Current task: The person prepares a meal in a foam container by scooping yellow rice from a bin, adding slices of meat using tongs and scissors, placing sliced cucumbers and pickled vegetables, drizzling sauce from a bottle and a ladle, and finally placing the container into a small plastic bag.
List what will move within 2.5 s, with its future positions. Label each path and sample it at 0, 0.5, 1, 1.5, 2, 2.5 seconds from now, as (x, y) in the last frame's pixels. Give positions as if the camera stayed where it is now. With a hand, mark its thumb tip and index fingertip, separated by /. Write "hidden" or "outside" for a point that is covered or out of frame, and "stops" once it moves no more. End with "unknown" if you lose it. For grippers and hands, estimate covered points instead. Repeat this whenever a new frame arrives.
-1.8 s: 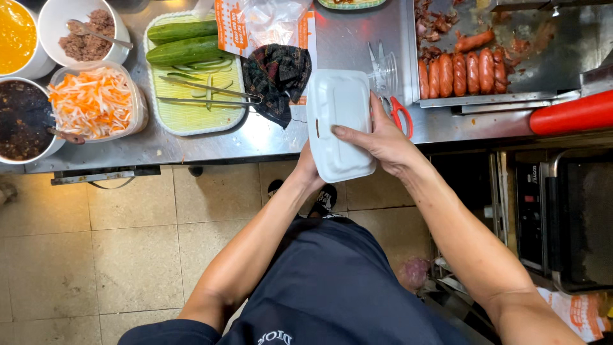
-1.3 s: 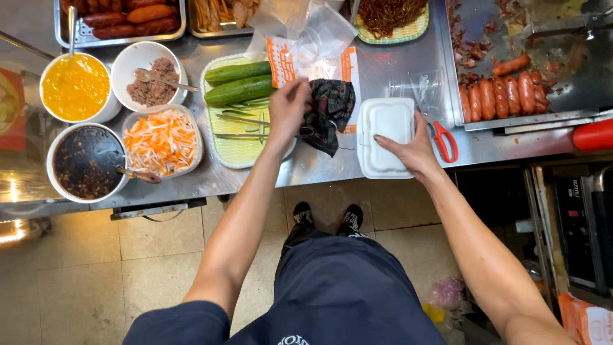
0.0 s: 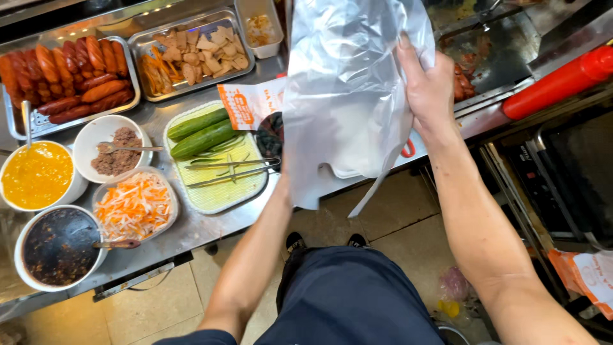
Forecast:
translucent plastic bag: (350, 91) (457, 138) (467, 196) (396, 199) (359, 175) (337, 209)
left hand: (299, 121)/(324, 111) (421, 133)/(420, 141) (429, 168)/(430, 168) (369, 185)/(360, 200) (337, 179)/(339, 187) (327, 175)/(335, 178)
right hand: (401, 47)/(390, 53) (483, 143)/(496, 133) (446, 146)/(437, 135) (387, 147)/(379, 127) (361, 128)/(361, 106) (353, 159)/(348, 139)

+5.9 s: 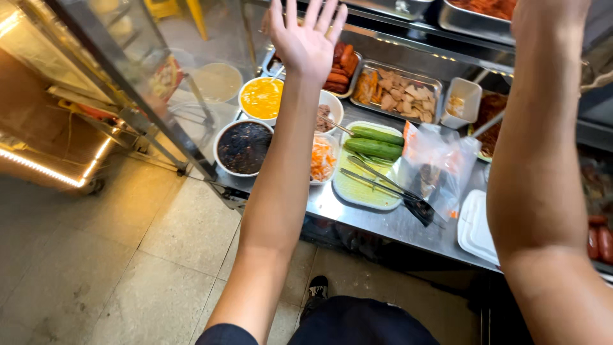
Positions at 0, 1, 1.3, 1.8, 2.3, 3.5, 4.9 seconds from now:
clear plastic carrier bag: hidden (382, 159) (321, 155) (417, 199) (485, 281) (495, 285) (461, 248)
crumpled clear plastic bag: hidden (464, 169) (457, 157) (445, 152) stops
left hand: (275, 7)/outside (403, 169)/(398, 172) (368, 144)/(361, 142) (475, 187)/(474, 185) (529, 248)/(530, 255) (582, 301)/(567, 303) (484, 243)/(473, 241)

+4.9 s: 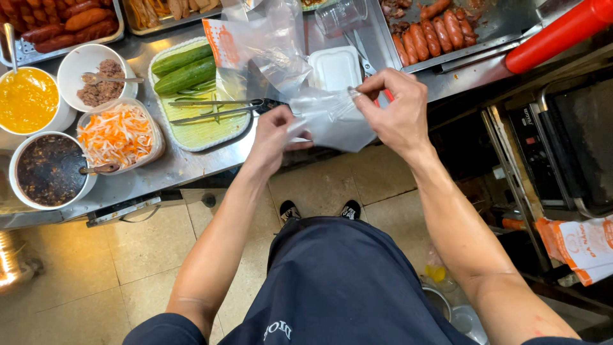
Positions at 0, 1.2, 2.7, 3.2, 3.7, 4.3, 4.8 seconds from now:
white foam clamshell container: (335, 73) (335, 92) (352, 69) (382, 68) stops
clear plastic carrier bag: (330, 119) (254, 104) (362, 55) (397, 54) (397, 54) (397, 54) (382, 67)
left hand: (300, 121)/(289, 127) (205, 118)/(213, 110) (338, 82)/(334, 57) (442, 28)/(445, 30) outside (499, 5)/(480, 2) (349, 58)/(349, 69)
right hand: (355, 96)/(362, 93) (335, 89)/(352, 90) (347, 82)/(349, 75) (506, 30)/(492, 26) outside outside (379, 75)/(363, 52)

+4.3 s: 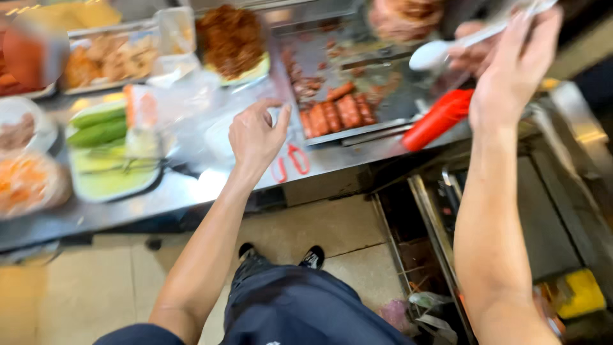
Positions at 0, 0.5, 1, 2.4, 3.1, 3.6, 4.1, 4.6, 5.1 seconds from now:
white foam clamshell container: (225, 136) (225, 136) (226, 152) outside outside hidden hidden hidden hidden
clear plastic carrier bag: (225, 127) (230, 148) (220, 139) outside outside hidden hidden hidden hidden
left hand: (287, 112)/(276, 107) (190, 140)/(194, 148) (197, 108)/(192, 87) (183, 84)/(183, 84) (174, 87)/(182, 94) (308, 113)/(312, 105) (466, 223)/(478, 220) outside outside
right hand: (516, 23)/(516, 15) (236, 153)/(223, 134) (277, 127)/(265, 122) outside outside (361, 78)/(358, 75) outside outside outside

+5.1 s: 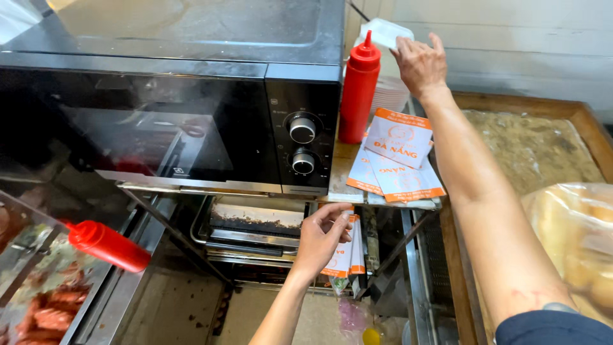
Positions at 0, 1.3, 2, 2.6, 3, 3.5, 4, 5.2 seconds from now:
white foam clamshell container: (385, 34) outside outside outside outside outside outside outside
left hand: (347, 218)/(350, 207) outside outside outside outside outside outside outside
right hand: (394, 53)/(401, 41) outside outside outside outside outside outside outside

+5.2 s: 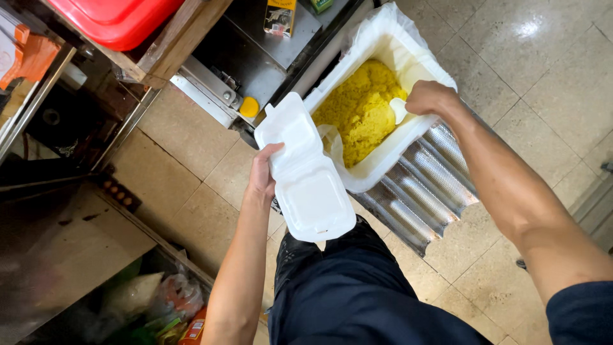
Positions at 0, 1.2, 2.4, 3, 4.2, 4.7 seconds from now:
white foam clamshell container: (304, 171) (309, 173) (310, 150) (317, 147) (302, 155) (300, 150)
white rice paddle: (399, 109) (376, 107) (381, 95) (382, 83) (369, 119) (362, 126)
left hand: (280, 144)/(295, 137) (282, 147)/(293, 144) (272, 114)/(283, 110) (266, 99)/(294, 100) (242, 118)/(271, 113) (240, 115)/(266, 111)
right hand: (413, 104)/(418, 102) (393, 105)/(394, 113) (391, 114)/(385, 120) (407, 100)/(405, 88) (378, 123)/(374, 118) (383, 127)/(377, 122)

